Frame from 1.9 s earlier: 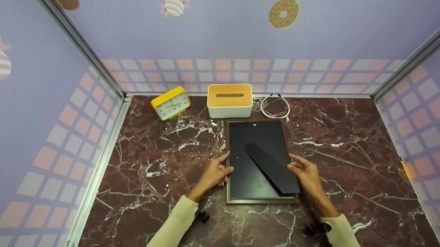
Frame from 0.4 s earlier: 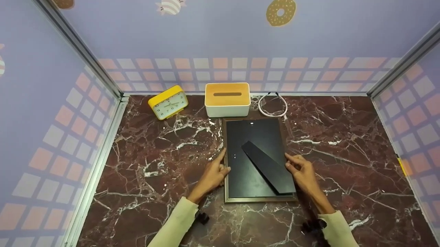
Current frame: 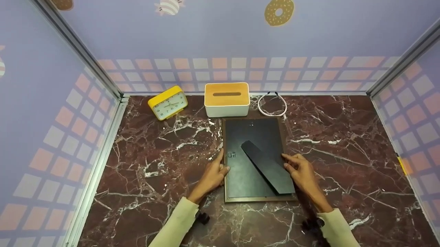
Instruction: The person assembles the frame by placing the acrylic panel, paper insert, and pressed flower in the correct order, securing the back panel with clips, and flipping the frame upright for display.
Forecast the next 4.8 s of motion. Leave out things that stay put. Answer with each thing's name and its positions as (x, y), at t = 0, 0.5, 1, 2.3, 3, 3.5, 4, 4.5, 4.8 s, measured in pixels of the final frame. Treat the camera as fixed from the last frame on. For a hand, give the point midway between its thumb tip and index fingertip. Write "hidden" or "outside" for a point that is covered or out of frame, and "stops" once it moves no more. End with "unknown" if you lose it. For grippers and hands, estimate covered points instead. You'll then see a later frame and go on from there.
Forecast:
left hand: (224, 154) (225, 154) (223, 154) (223, 146) (224, 137) (228, 131) stops

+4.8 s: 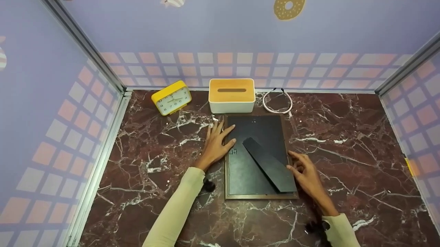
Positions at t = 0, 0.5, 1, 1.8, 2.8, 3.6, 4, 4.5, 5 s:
left hand: (233, 129) (230, 127) (229, 126) (228, 128) (228, 123) (228, 125) (230, 127) (231, 136) (235, 146)
right hand: (285, 156) (283, 143) (280, 136) (283, 137) (279, 121) (279, 124) (280, 123) (284, 131) (279, 158)

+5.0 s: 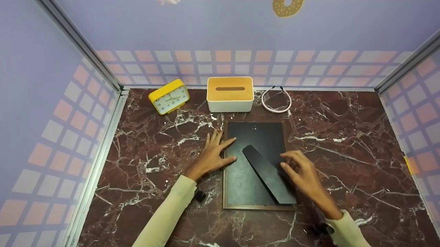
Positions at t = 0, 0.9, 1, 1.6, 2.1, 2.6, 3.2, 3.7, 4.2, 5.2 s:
right hand: (278, 158) (262, 194) (261, 195) (259, 195) (260, 194) (259, 193) (260, 192) (257, 189) (246, 194) (247, 195)

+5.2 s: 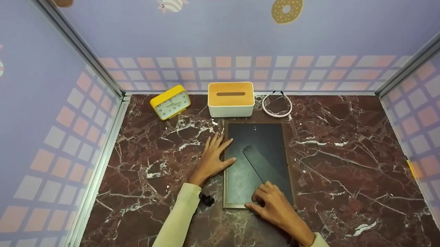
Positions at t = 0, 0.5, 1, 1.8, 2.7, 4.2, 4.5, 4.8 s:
right hand: (248, 201) (249, 200) (249, 200) (247, 198) (257, 187) (283, 158) stops

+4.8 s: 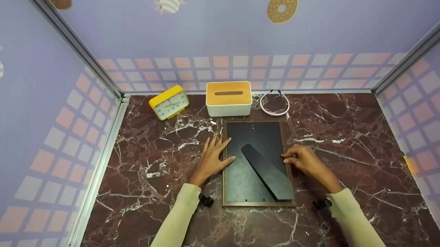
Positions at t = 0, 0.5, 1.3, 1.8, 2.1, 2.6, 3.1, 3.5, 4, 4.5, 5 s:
right hand: (280, 157) (280, 156) (280, 157) (280, 156) (280, 156) (281, 155) (284, 141) (280, 140) stops

